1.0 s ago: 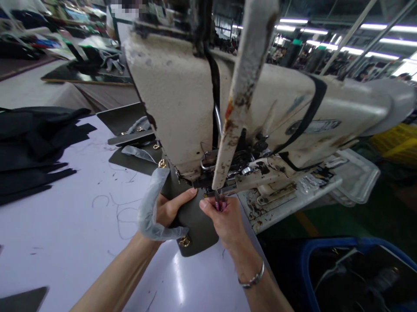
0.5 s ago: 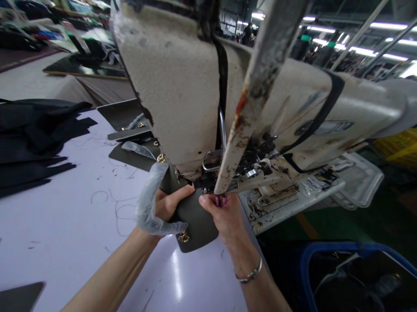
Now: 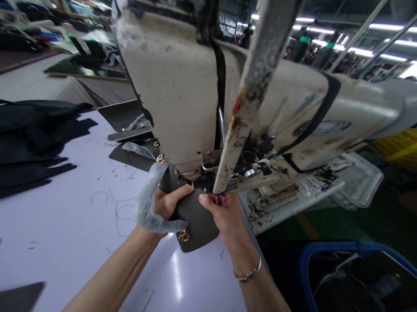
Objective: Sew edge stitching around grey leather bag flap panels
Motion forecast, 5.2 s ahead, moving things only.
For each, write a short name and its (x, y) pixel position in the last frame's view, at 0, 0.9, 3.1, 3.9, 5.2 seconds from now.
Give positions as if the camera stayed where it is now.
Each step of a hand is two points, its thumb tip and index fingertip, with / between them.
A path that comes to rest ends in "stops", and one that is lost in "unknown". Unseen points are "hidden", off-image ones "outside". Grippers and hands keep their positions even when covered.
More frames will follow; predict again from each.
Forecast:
pink thread snips: (220, 199) (219, 205) (224, 198) (232, 212) (214, 209)
grey leather flap with wrapped handle: (189, 213) (190, 215) (185, 201) (186, 202) (175, 190)
right hand: (200, 198)/(207, 208) (206, 205)/(212, 218) (204, 199)/(221, 209) (210, 211)/(206, 221) (199, 194)/(191, 210)

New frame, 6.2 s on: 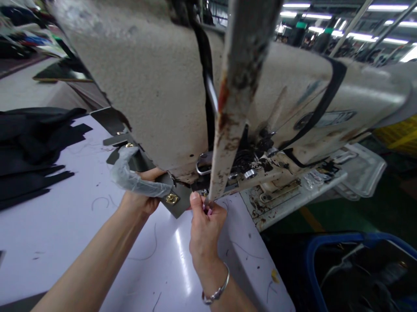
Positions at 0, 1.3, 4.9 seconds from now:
pink thread snips: (207, 207) (220, 201) (222, 197)
grey leather flap with wrapped handle: (166, 189) (153, 231) (205, 249)
left hand: (170, 163)/(165, 159) (180, 246)/(167, 214) (198, 193)/(200, 194)
right hand: (196, 193)/(194, 214) (205, 199)/(206, 212) (201, 196)/(201, 206)

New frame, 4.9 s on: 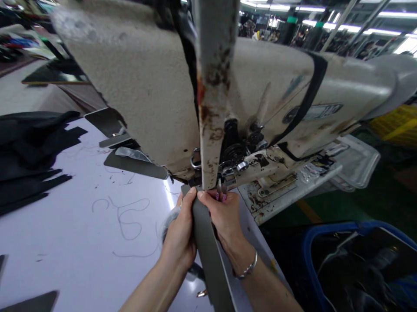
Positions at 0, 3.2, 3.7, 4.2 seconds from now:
pink thread snips: (220, 192) (260, 227) (218, 240) (205, 235)
grey leather flap with wrapped handle: (205, 243) (177, 178) stops
grey leather flap with wrapped handle: (29, 303) hidden (148, 287) (154, 241)
right hand: (199, 192)/(200, 202) (242, 224)/(243, 222) (199, 234)/(182, 233) (169, 246)/(169, 252)

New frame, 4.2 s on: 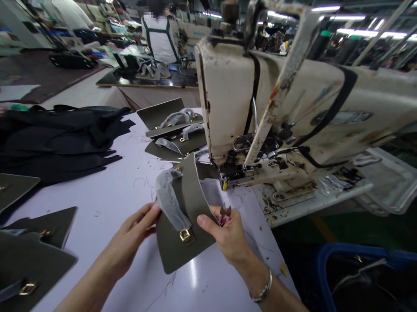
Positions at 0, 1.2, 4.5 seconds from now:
pink thread snips: (225, 218) (238, 193) (248, 188)
grey leather flap with wrapped handle: (182, 215) (192, 166) (200, 200)
left hand: (162, 206)/(164, 204) (198, 156)/(193, 153) (215, 217)/(219, 221)
right hand: (197, 218)/(194, 225) (221, 180)/(214, 193) (231, 183)/(232, 196)

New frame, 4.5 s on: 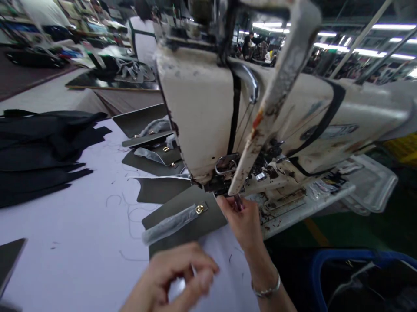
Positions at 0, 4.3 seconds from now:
pink thread snips: (238, 203) (242, 220)
left hand: (201, 245)/(206, 247) (189, 224)/(185, 200)
right hand: (220, 199)/(222, 212) (220, 219)/(221, 232)

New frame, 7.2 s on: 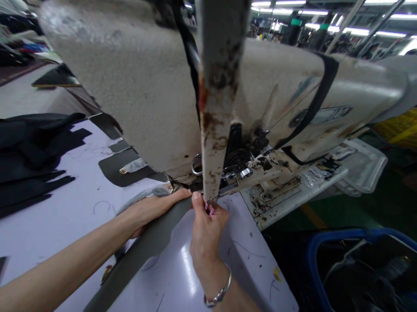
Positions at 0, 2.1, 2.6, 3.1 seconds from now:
pink thread snips: (210, 208) (231, 204) (235, 207) (235, 202)
grey leather flap with wrapped handle: (147, 243) (207, 246) (210, 243) (208, 246)
left hand: (191, 189)/(185, 205) (202, 217)/(199, 217) (203, 218)/(195, 209) (203, 204)/(208, 203)
right hand: (197, 192)/(191, 206) (205, 221)/(211, 208) (213, 219)/(214, 211) (211, 219)/(219, 222)

